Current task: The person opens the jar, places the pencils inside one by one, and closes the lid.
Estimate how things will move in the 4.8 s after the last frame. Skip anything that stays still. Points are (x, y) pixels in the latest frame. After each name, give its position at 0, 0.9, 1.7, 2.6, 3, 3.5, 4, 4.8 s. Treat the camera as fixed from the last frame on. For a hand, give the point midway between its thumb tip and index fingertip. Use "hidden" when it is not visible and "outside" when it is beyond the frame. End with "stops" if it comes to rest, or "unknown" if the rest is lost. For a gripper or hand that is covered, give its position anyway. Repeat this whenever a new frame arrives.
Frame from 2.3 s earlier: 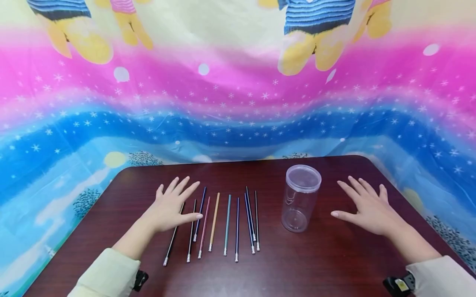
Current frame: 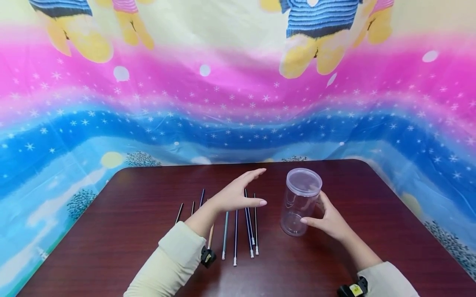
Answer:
left hand: (268, 185) (287, 181) (308, 180) (315, 184) (315, 183) (313, 184) (312, 183) (312, 180)

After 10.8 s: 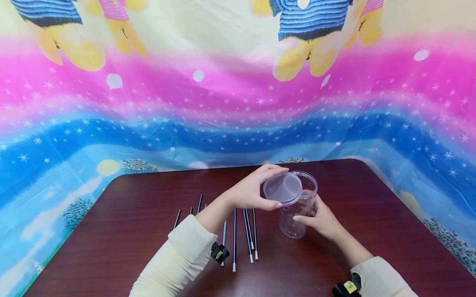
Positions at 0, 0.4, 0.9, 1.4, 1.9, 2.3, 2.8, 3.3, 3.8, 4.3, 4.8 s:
clear plastic jar lid: (283, 188) (280, 206) (279, 233) (281, 252) (280, 272) (277, 285) (273, 291) stops
left hand: (287, 188) (284, 207) (284, 233) (286, 252) (285, 272) (283, 284) (279, 293) (279, 293) (273, 273) (248, 249) (223, 230)

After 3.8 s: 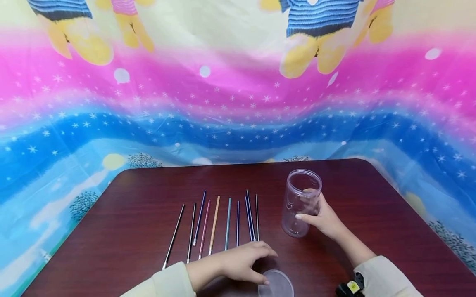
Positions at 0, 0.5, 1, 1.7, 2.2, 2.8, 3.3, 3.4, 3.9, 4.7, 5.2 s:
black pencil with white eraser: (174, 236) (174, 236) (174, 236) (174, 236) (174, 236) (174, 236) (179, 232) (179, 233) (178, 234) (172, 240) (192, 233)
left hand: (276, 270) (252, 245) (227, 226) (203, 216) (190, 215) (179, 219) (179, 221) (180, 221) (180, 223) (179, 219) (196, 208)

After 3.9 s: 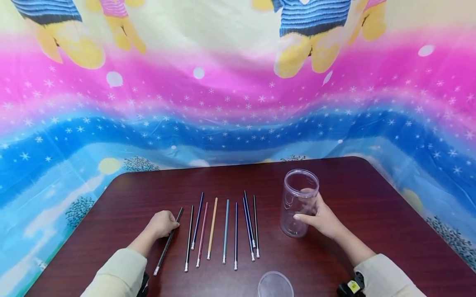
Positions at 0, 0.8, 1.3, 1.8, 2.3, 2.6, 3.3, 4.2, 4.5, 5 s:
black pencil with white eraser: (170, 240) (165, 242) (182, 231) (202, 220) (219, 204) (226, 195) (253, 169) (278, 147) (285, 147) (293, 164)
left hand: (178, 226) (176, 222) (193, 211) (213, 199) (228, 185) (234, 175) (256, 149) (278, 126) (284, 126) (296, 145)

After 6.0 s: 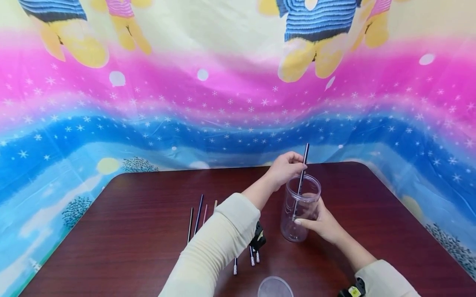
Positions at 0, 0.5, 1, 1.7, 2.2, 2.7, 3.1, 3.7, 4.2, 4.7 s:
black pencil with white eraser: (300, 185) (301, 192) (298, 207) stops
left hand: (310, 165) (312, 165) (311, 162) (291, 162) (262, 168) (240, 180) (223, 192) (201, 203) (194, 212) (191, 219)

